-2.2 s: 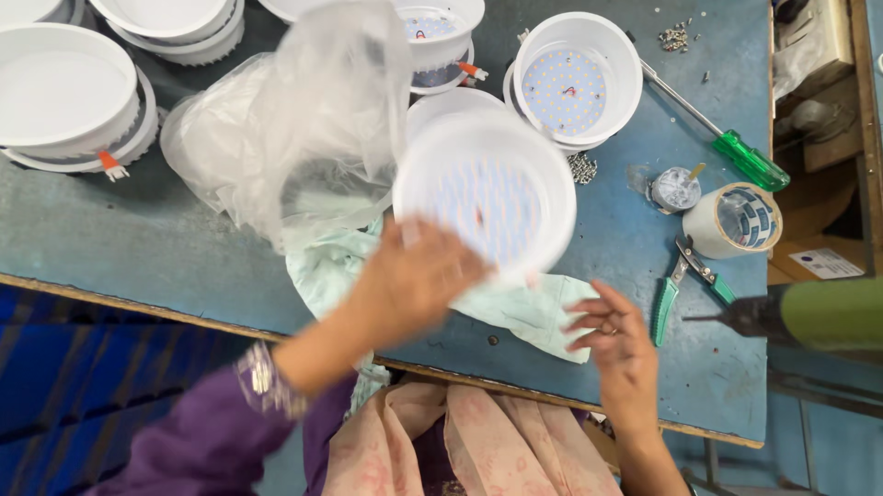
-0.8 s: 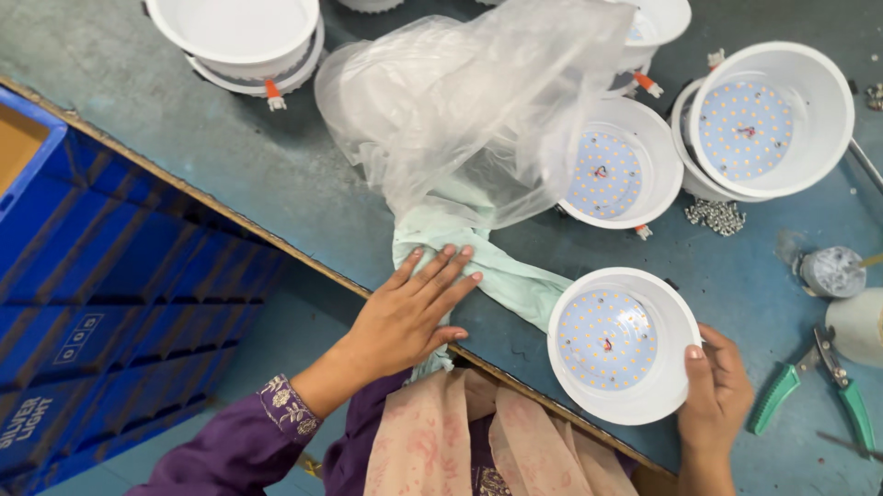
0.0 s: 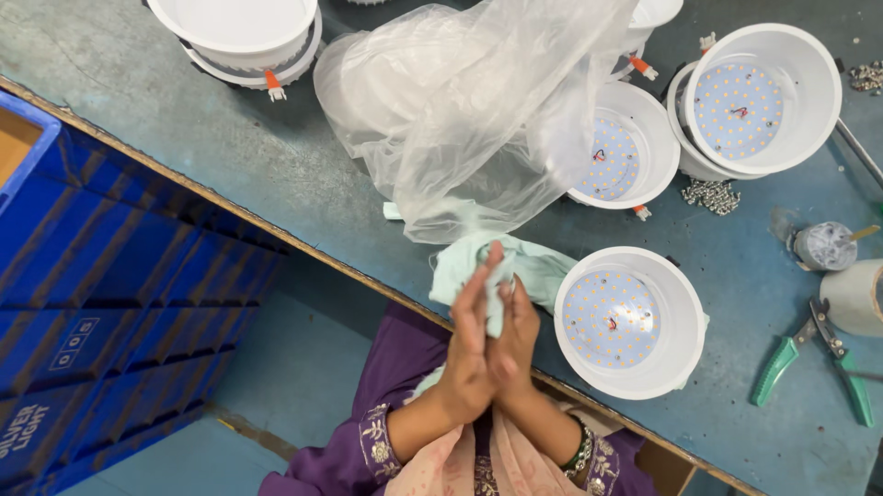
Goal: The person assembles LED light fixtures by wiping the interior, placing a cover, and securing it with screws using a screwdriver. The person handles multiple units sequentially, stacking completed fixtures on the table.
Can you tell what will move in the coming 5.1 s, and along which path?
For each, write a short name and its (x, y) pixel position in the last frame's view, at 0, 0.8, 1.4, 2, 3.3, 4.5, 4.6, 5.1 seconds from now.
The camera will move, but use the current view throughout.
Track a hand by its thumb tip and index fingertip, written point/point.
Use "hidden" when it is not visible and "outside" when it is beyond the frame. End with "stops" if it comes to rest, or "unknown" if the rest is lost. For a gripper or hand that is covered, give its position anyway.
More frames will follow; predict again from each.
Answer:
mint green cloth: (494, 271) (498, 273) (515, 275) (518, 266) (533, 260) (511, 252) stops
left hand: (516, 360)/(488, 265) (544, 428)/(518, 298) (388, 277)/(467, 229) (399, 261)/(481, 228) (532, 270)/(556, 243) (488, 146)/(497, 128) (481, 144)/(489, 125) (475, 147)/(483, 125)
right hand: (502, 285)/(492, 267) (517, 284)/(504, 266) (540, 279)/(523, 263) (551, 273)/(536, 252) (566, 313)/(534, 255) outside outside outside

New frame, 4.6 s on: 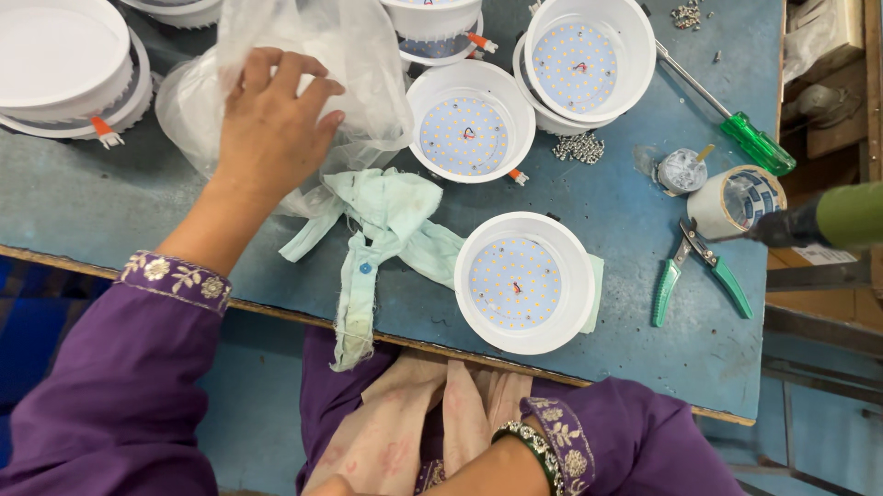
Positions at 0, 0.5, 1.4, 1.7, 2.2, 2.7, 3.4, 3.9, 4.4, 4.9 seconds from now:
clear plastic bag of covers: (290, 96) (291, 101) (291, 111) (287, 102) (285, 98) (286, 125) stops
white diffuser cover disc: hidden hidden hidden hidden hidden (393, 253) (464, 280) (519, 283) (522, 272) (527, 268)
left hand: (331, 121)/(332, 98) (327, 126)/(327, 100) (345, 128)/(346, 105) (321, 98)/(334, 89) (291, 49)/(300, 19) (309, 236)/(324, 222) (396, 249)/(411, 241) (460, 260)/(473, 225) (470, 286)/(465, 228) (492, 322)/(474, 225)
right hand: outside outside outside (394, 446)/(385, 416) (461, 370)/(450, 352) (438, 358)/(490, 240) (477, 341)/(530, 275) (520, 374)/(575, 237) (556, 328)/(578, 243) (543, 338)/(575, 260)

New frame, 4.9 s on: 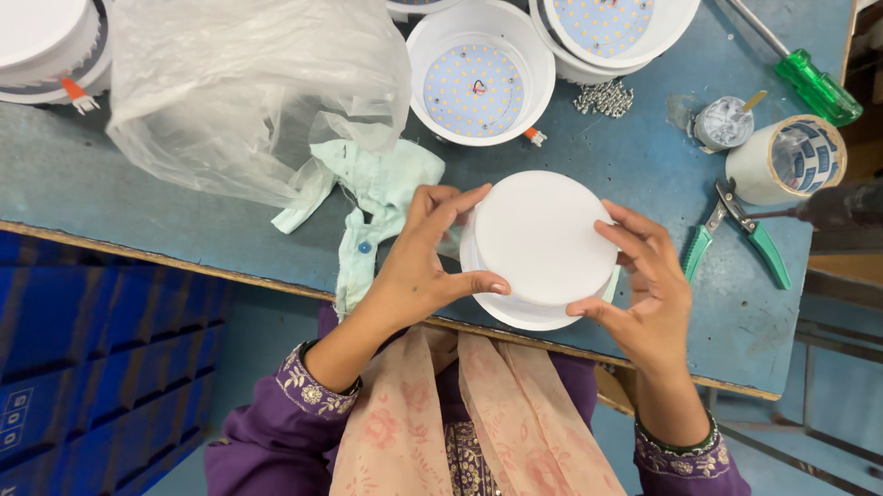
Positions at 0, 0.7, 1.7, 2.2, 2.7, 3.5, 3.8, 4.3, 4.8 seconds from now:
white round LED light housing: (535, 269) (535, 269) (535, 269) (535, 269) (535, 269) (535, 269) (535, 269) (552, 259) (565, 223)
white diffuser cover disc: (545, 237) (540, 251) (555, 249) (546, 250) (546, 249) (546, 247) (553, 237) (545, 261) (557, 245)
left hand: (506, 295)/(487, 191) (497, 282)/(485, 214) (512, 265)/(498, 211) (508, 268)/(493, 204) (504, 271)/(494, 205) (529, 350)/(528, 282) (571, 308)/(573, 242) (506, 217)/(499, 192) (489, 223)/(499, 200)
right hand: (561, 311)/(598, 227) (560, 322)/(584, 256) (583, 308)/(607, 243) (562, 314)/(590, 260) (563, 316)/(584, 258) (587, 283)/(619, 235) (615, 263)/(652, 218) (601, 265)/(607, 232) (618, 239)/(639, 217)

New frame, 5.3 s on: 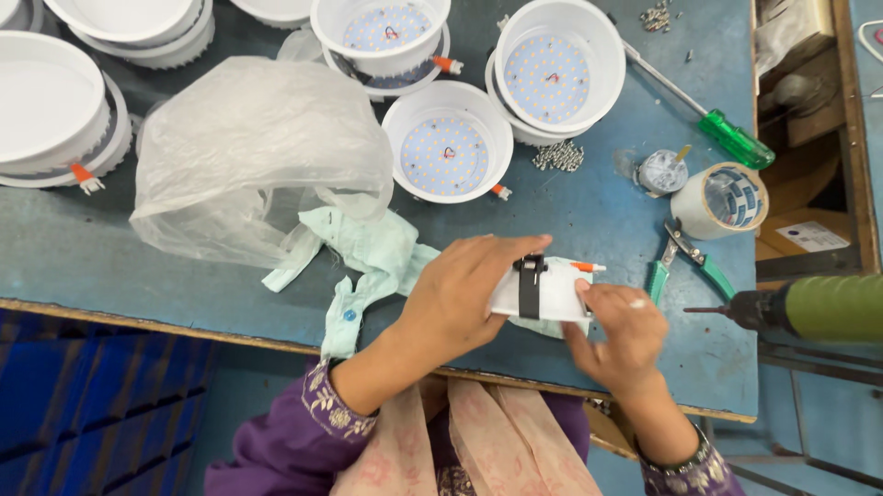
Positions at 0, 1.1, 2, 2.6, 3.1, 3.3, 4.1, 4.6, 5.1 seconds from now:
white round LED light housing: (541, 291) (550, 338) (557, 340) (554, 340) (541, 338) (536, 344) (537, 341) (538, 338) (544, 332)
small silver screw: hidden hidden hidden hidden hidden hidden (565, 166) (597, 252) (627, 296)
left hand: (515, 296)/(545, 237) (518, 331)/(553, 290) (541, 331)/(570, 297) (535, 328)/(563, 294) (521, 328)/(578, 312) (514, 342)/(561, 295) (517, 343)/(564, 293) (521, 336)/(567, 281) (524, 324)/(568, 265)
right hand: (564, 310)/(583, 284) (575, 308)/(572, 293) (597, 324)/(590, 304) (589, 324)/(585, 302) (559, 315)/(593, 285) (550, 321)/(582, 290) (562, 170)/(566, 165) (607, 249)/(602, 242) (655, 294)/(646, 285)

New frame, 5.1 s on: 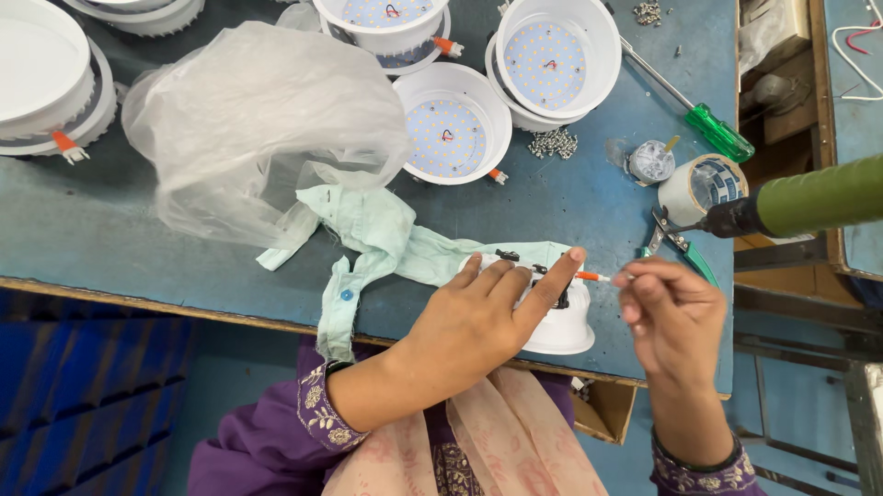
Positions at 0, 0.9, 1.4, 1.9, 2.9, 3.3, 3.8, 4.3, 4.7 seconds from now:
white round LED light housing: (545, 310) (529, 304) (549, 309) (551, 306) (542, 304) (540, 296) (548, 278) (517, 246) (517, 238)
green electric screwdriver: (807, 201) (807, 201) (807, 201) (783, 323) (720, 347) (699, 333) (664, 306) outside outside
small silver screw: (617, 280) (567, 315) hidden hidden hidden hidden hidden hidden hidden
left hand: (524, 303)/(571, 246) (538, 310)/(578, 247) (524, 308)/(572, 245) (535, 303)/(577, 242) (549, 303)/(579, 240) (546, 296)/(579, 232) (531, 277)/(570, 206) (471, 253)/(443, 159) (464, 254)/(442, 215)
right hand: (643, 278)/(635, 270) (568, 320)/(582, 308) (827, 373)/(871, 374) outside outside/(848, 422) (826, 433)/(815, 406) (795, 373)/(790, 345) outside (564, 252)/(595, 213)

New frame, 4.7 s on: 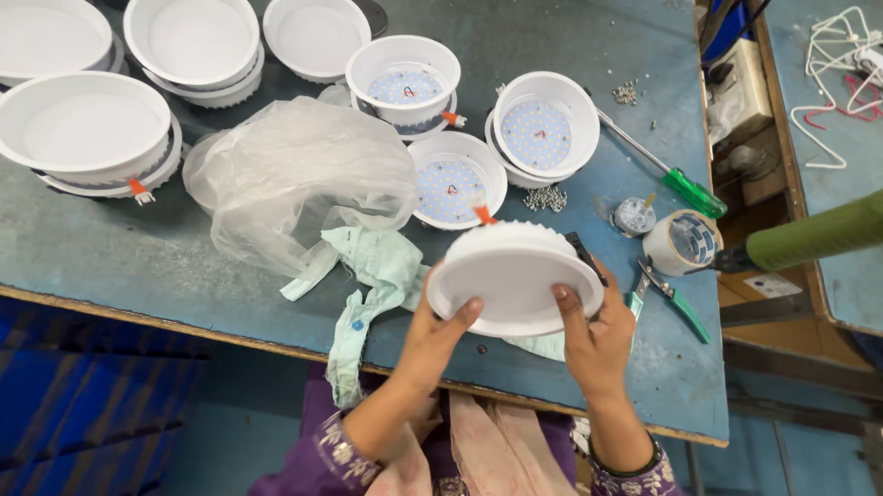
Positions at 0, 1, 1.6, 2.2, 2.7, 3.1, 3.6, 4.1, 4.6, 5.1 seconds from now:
white round LED light housing: (515, 278) (505, 305) (503, 321) (491, 335) (493, 329) (494, 320) (500, 318) (488, 323) (488, 321) (504, 313)
small silver screw: hidden hidden hidden hidden (561, 215) (557, 219) (623, 348) (535, 337) (536, 337) hidden
left hand: (466, 291)/(447, 259) (468, 310)/(510, 270) (484, 323)/(516, 283) (473, 336)/(496, 280) (469, 331)/(491, 271) (469, 326)/(494, 266) (489, 327)/(517, 267) (519, 336)/(540, 271) (516, 332)/(535, 270) (500, 320)/(521, 255)
right hand: (557, 291)/(584, 257) (509, 342)/(534, 278) (529, 286)/(542, 281) (512, 306)/(530, 304) (560, 218)/(563, 213) (557, 219)/(563, 218) (640, 366)/(642, 359) (537, 344)/(538, 326) (537, 340)/(544, 306) (576, 334)/(590, 327)

